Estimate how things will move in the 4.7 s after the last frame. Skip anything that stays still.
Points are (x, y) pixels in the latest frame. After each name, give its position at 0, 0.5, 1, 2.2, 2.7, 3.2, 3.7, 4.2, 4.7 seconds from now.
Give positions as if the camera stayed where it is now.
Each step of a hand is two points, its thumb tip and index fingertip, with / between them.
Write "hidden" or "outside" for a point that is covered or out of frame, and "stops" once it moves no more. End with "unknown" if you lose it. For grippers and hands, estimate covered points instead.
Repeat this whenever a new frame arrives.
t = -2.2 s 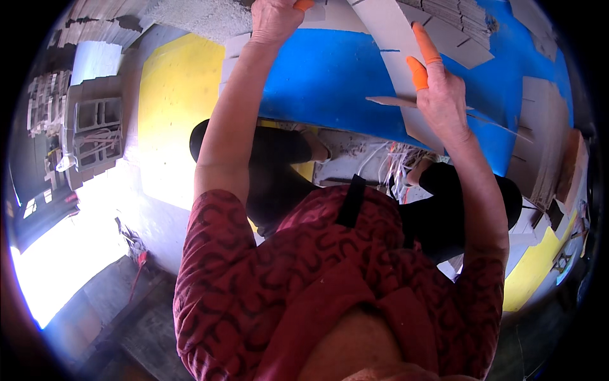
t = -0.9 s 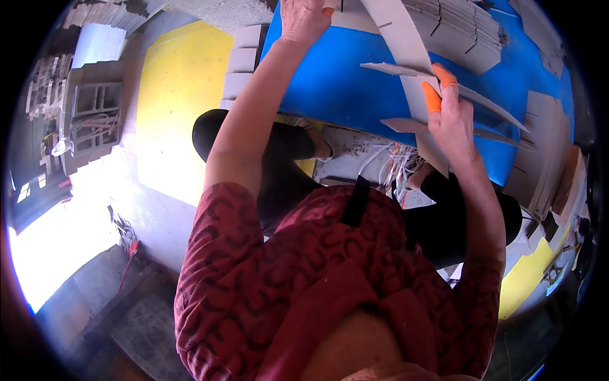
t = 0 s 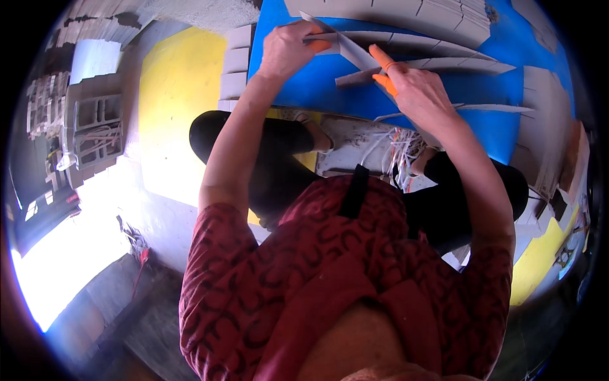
slotted cardboard strip: (369, 67) (303, 67) (299, 63) (302, 60) (302, 60) (302, 60) (304, 63) stops
slotted cardboard strip: (462, 108) (406, 94) (425, 93) (413, 103) stops
slotted cardboard strip: (433, 65) (376, 45) (397, 54) (382, 63) stops
slotted cardboard strip: (409, 42) (371, 25) (381, 30) (402, 32) (392, 29) (400, 39) (375, 37) stops
slotted cardboard strip: hidden (540, 118) (546, 123) (464, 74) (462, 70) (455, 77) stops
slotted cardboard strip: hidden hidden hidden hidden hidden hidden (559, 120) (443, 66) (419, 77)
left hand: (324, 42)/(321, 34) (267, 43)/(262, 23) (395, 88)/(399, 79) (389, 46)/(388, 34) (368, 35)/(378, 30) (370, 39)/(382, 32) (358, 91)/(361, 85) (367, 93)/(367, 88) (366, 95)/(367, 86)
right hand: (396, 80)/(382, 47) (527, 99)/(535, 85) (563, 132)/(568, 120) (478, 87)/(474, 60) (472, 86)/(468, 58) (471, 88)/(459, 59) (572, 142)/(576, 131) (475, 97)/(471, 64) (462, 84)/(460, 52)

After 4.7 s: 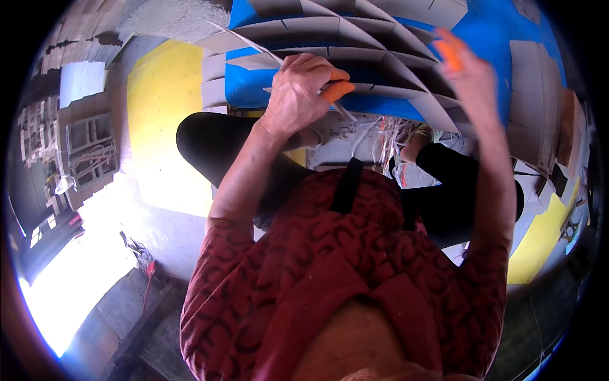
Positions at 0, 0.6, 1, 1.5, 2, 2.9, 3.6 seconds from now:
slotted cardboard strip: (279, 61) (296, 58) (298, 61) (294, 61) hidden hidden hidden
slotted cardboard strip: (395, 62) (395, 62) (390, 50) (382, 34) hidden hidden hidden
slotted cardboard strip: hidden (497, 79) (392, 47) (346, 48) hidden hidden hidden
cardboard divider grid: hidden hidden hidden hidden (324, 53) (208, 71) (208, 71)
slotted cardboard strip: hidden hidden hidden hidden hidden (532, 59) (391, 21)
left hand: (342, 87)/(341, 77) (350, 84)/(353, 80) (355, 90)/(357, 84) (353, 102)/(363, 83) (310, 48)/(310, 33) (191, 80)/(194, 80) (313, 12)/(312, 4)
right hand: (443, 64)/(438, 32) (526, 105)/(540, 80) (419, 81)/(419, 41) (383, 68)/(368, 46) (477, 65)/(478, 41) (550, 91)/(553, 72) (421, 16)/outside

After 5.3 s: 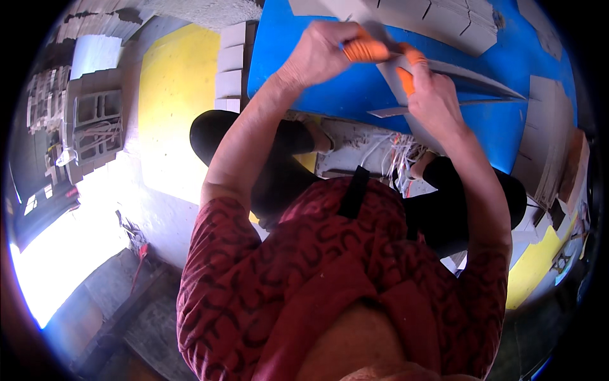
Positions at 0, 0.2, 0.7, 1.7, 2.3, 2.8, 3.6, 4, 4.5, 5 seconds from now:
slotted cardboard strip: (392, 67) (412, 56) (400, 63) (320, 79) (310, 69) (308, 69) (308, 69) (308, 69) (304, 69) (309, 71)
slotted cardboard strip: (462, 104) (479, 106) (475, 104) (417, 102) (428, 111) (427, 111) (404, 115) stops
slotted cardboard strip: (447, 70) (462, 72) (451, 71) (388, 58) (400, 68) (399, 69) (376, 72) stops
slotted cardboard strip: hidden (417, 19) (428, 26) (381, 37) (381, 40) (381, 40) (388, 40) (392, 45) (362, 46) (362, 46)
slotted cardboard strip: hidden hidden hidden (539, 135) (522, 144) (508, 134) (478, 90) (476, 99) (468, 96) (468, 96)
slotted cardboard strip: hidden hidden hidden hidden hidden hidden hidden hidden (554, 133) (476, 100)
left hand: (359, 45)/(359, 37) outside (328, 16)/(327, 9) (353, 79)/(356, 49) (413, 107)/(412, 97) (413, 109)/(417, 98) (387, 52)/(393, 44) (386, 56)/(398, 50) (374, 106)/(379, 88) (375, 110)/(377, 101)
right hand: (415, 80)/(407, 39) (434, 86)/(430, 42) (431, 91)/(419, 49) (545, 128)/(557, 118) (538, 128)/(550, 113) (515, 115)/(525, 99) (481, 106)/(483, 78) (473, 109)/(468, 82) (568, 157)/(575, 147) (491, 122)/(501, 102)

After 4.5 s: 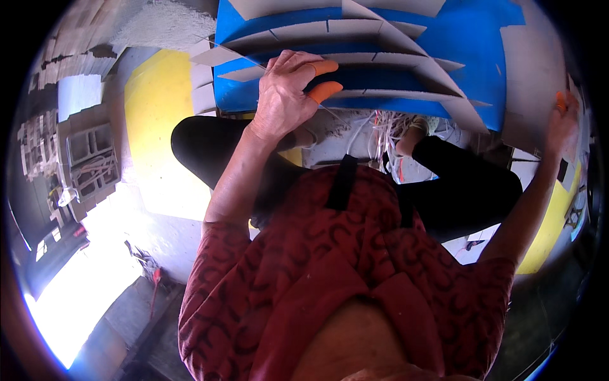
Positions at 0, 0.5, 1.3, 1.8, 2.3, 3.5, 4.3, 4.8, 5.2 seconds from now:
slotted cardboard strip: (262, 67) (267, 67) (271, 68) (271, 69) (263, 67) hidden (313, 80) (293, 68) (277, 59)
slotted cardboard strip: (538, 81) (431, 54) (397, 44) (380, 41) (380, 59) (380, 59) (380, 59) (380, 59) hidden
slotted cardboard strip: hidden hidden hidden hidden hidden (383, 44) (331, 35) (326, 43) (323, 39)
slotted cardboard strip: hidden hidden hidden hidden hidden (237, 70) (240, 75) (255, 77) (400, 27)
left hand: (332, 86)/(332, 67) (336, 90)/(335, 81) (337, 90)/(333, 82) (341, 91)/(334, 82) (334, 96)/(330, 81) (225, 87)/(219, 77) (232, 91)/(231, 74) (242, 87)/(242, 72) (325, 106)/(320, 54)
right hand: (558, 103)/(563, 92) (459, 76)/(461, 50) (442, 71)/(425, 30) (422, 77)/(403, 34) (485, 58)/(484, 34) (421, 67)/(414, 31) (370, 59)/(351, 26) (362, 64)/(339, 36) (416, 18)/(409, 2)

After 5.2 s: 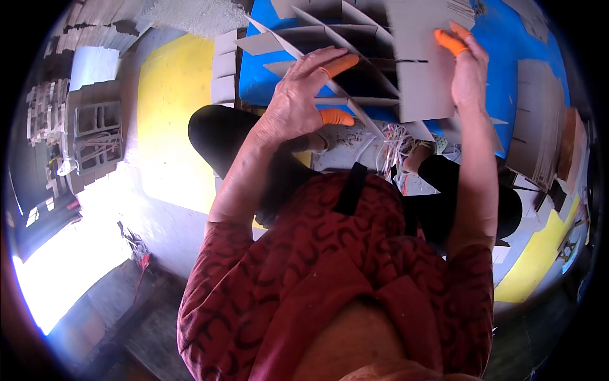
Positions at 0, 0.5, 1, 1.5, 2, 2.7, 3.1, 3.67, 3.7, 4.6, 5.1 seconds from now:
cardboard divider grid: hidden (293, 42) (224, 74) stops
slotted cardboard strip: (423, 48) (465, 54) (452, 38) (427, 17) (396, 24) (388, 38) (386, 36) (370, 46) (370, 46) (389, 49) (361, 63)
slotted cardboard strip: hidden hidden hidden (365, 1) (352, 8) (454, 68) (455, 72) (448, 82) (448, 82) (460, 87) (444, 94)
slotted cardboard strip: hidden hidden hidden hidden hidden hidden (399, 6) (422, 50) (422, 50) (433, 54) (419, 65)
slotted cardboard strip: hidden hidden hidden hidden hidden hidden hidden hidden hidden (391, 4) (392, 32)
left hand: (348, 113)/(350, 63) (257, 50)/(248, 38) (202, 131)/(202, 126) (250, 10)/(255, 4) (310, 5)/outside (320, 12)/(315, 3) outside (331, 47)/(328, 40) (333, 47)/(329, 40) (295, 7)/outside (313, 39)/(308, 33)
right hand: (440, 41)/(435, 25) (485, 68)/(478, 54) (481, 76)/(477, 61) (459, 33)/(453, 10) (409, 18)/outside (403, 47)/(400, 2) (403, 51)/(401, 4) (394, 70)/(381, 24) (393, 68)/(380, 24) (411, 76)/(402, 35) (386, 86)/(373, 50)

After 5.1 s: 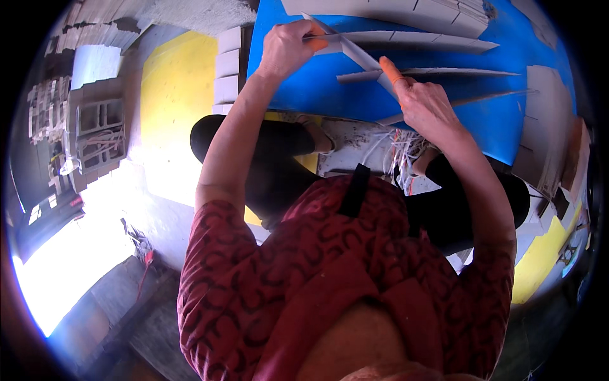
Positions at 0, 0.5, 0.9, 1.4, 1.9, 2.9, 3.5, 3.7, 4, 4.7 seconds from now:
slotted cardboard strip: (373, 67) (299, 83) (299, 61) (311, 60) (302, 57) (302, 57) (302, 57) (302, 57) (302, 57) (309, 62)
slotted cardboard strip: (457, 103) (401, 102) (421, 98) (427, 108) (423, 103) (435, 108) (417, 106) stops
slotted cardboard strip: (433, 72) (379, 57) (397, 53) (408, 67) (408, 63) (409, 63) (390, 66) stops
slotted cardboard strip: (409, 39) (387, 29) (387, 29) (387, 29) (387, 29) (387, 29) (384, 29) (385, 31) (387, 36) (372, 38)
slotted cardboard strip: hidden (541, 125) (541, 125) (539, 131) (527, 139) (505, 106) (476, 65) (470, 66) (466, 73) (467, 90)
slotted cardboard strip: hidden hidden hidden hidden hidden hidden (538, 131) (538, 131) (538, 131) (550, 128)
left hand: (325, 41)/(320, 35) (246, 43)/(244, 25) (392, 91)/(396, 46) (402, 98)/(402, 92) (398, 93)/(401, 89) (412, 100)/(416, 80) (381, 41)/(388, 35) (376, 41)/(388, 37) (380, 46)/(385, 43) (369, 92)/(374, 76)
right hand: (399, 93)/(387, 56) (474, 88)/(479, 72) (547, 128)/(552, 122) (548, 127)/(552, 122) (540, 123)/(552, 109) (499, 87)/(507, 70) (487, 91)/(488, 61) (485, 93)/(483, 63) (481, 94)/(474, 60) (565, 142)/(571, 136)

